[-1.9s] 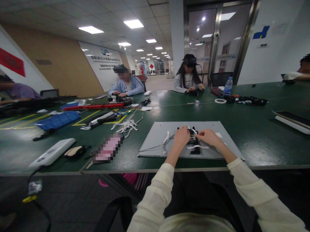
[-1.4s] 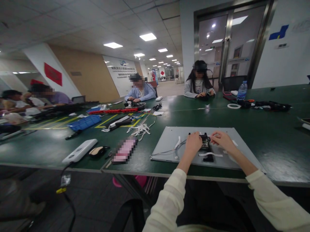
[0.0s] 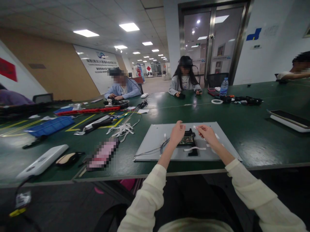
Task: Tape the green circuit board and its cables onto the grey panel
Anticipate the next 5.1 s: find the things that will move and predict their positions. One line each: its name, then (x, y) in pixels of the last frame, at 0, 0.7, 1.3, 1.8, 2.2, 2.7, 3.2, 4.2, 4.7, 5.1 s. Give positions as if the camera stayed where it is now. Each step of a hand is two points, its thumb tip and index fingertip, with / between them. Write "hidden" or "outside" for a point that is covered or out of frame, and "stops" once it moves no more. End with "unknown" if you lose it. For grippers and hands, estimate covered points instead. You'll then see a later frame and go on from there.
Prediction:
green circuit board with cables: (187, 139) (186, 138) (187, 142) (188, 142) (187, 141) (182, 144) stops
white tape strip: (196, 128) (193, 125) (193, 127) (193, 128) (192, 127) (189, 131) (190, 133) stops
left hand: (185, 126)/(185, 124) (186, 129)/(183, 129) (184, 130)/(181, 131) (193, 141)/(187, 133) (191, 140)/(185, 133) (183, 134)/(181, 126) (184, 136)/(187, 132) (183, 136)/(185, 131) (183, 136)/(186, 131) (182, 136)/(187, 128)
right hand: (196, 128)/(196, 130) (198, 131)/(197, 130) (198, 131)/(197, 131) (199, 132)/(197, 131) (199, 131)/(197, 130) (190, 132)/(191, 132) (193, 134)/(193, 137) (194, 137)/(194, 133) (197, 139)/(197, 135) (200, 141)/(199, 145)

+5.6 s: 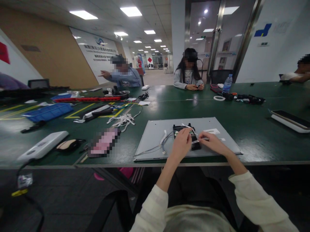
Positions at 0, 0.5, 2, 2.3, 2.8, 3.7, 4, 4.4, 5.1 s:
white tape strip: (163, 137) (163, 137) (163, 137) (165, 135) (163, 133) (174, 132) (175, 133) (168, 133) (159, 138)
left hand: (189, 136)/(194, 130) (195, 138)/(194, 142) (184, 143)/(184, 142) (166, 137)/(165, 137) (165, 133)/(165, 135) (176, 136)/(173, 132) (168, 138)/(164, 130) (160, 146)/(161, 140) (160, 145)/(162, 144)
right hand: (199, 139)/(200, 141) (200, 137)/(199, 136) (203, 140)/(202, 135) (203, 140)/(202, 135) (203, 139)/(201, 135) (182, 142)/(178, 140) (180, 139)/(176, 141) (174, 138)/(171, 140) (164, 138)/(159, 136)

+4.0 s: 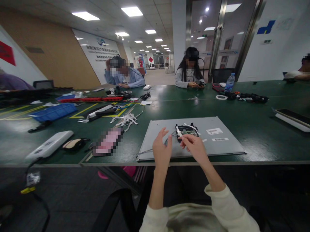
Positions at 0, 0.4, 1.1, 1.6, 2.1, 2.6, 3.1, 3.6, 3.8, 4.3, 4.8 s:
white tape strip: (179, 132) (172, 132) (164, 136) (165, 139) (165, 139) (164, 139) (165, 139) (163, 138) (163, 138) (165, 142) (165, 139)
left hand: (171, 137)/(167, 129) (163, 145)/(164, 139) (163, 144)/(166, 143) (162, 144)/(164, 142) (162, 144)/(165, 143) (162, 145)/(162, 136) (162, 145)/(165, 139) (164, 145)/(167, 142) (164, 144)/(165, 141) (165, 144)/(163, 136) (160, 140)/(154, 130)
right hand: (183, 138)/(179, 140) (177, 137)/(174, 139) (167, 137)/(163, 135) (170, 142)/(166, 141) (167, 140)/(163, 139) (169, 143)/(167, 137) (170, 144)/(165, 139) (169, 145)/(167, 145) (171, 147)/(169, 148) (171, 155)/(168, 147) (168, 159)/(167, 150)

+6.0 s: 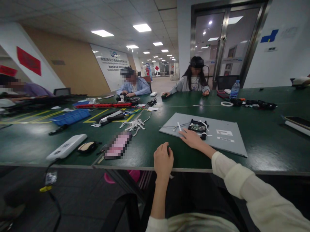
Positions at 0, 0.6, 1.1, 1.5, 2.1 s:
grey panel: (204, 132) (217, 128) (237, 131) (250, 133) (254, 132)
green circuit board with cables: (198, 127) (210, 122) (227, 123) (243, 125) (249, 125)
right hand: (181, 137)/(179, 132) (192, 127)/(192, 122) (206, 123)/(208, 119) (221, 121)/(224, 119) (227, 126)/(225, 123)

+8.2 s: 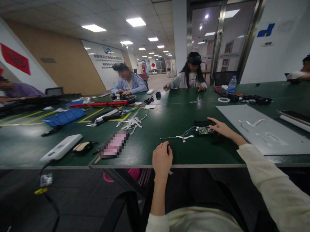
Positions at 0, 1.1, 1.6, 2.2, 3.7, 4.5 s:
white tape strip: (256, 122) (256, 122) (256, 122) (256, 122) hidden (155, 162)
white tape strip: (244, 126) (243, 126) (241, 115) (157, 164) (162, 164) (159, 165)
right hand: (211, 127)/(208, 119) (247, 123)/(250, 121) (246, 119)/(247, 122) (161, 161)/(165, 167) unknown

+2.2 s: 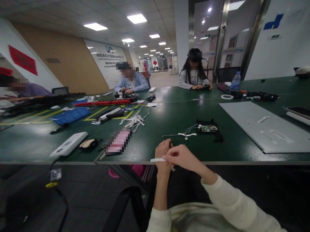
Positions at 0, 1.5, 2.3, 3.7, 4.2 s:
white tape strip: (263, 119) hidden (158, 158) (176, 144) (175, 143)
white tape strip: (159, 160) (164, 160) (161, 161) (180, 142) (178, 141)
left hand: (171, 145)/(172, 142) (171, 145)/(172, 141) (171, 145)/(172, 142) (190, 137)/(188, 132) (184, 131)/(184, 134)

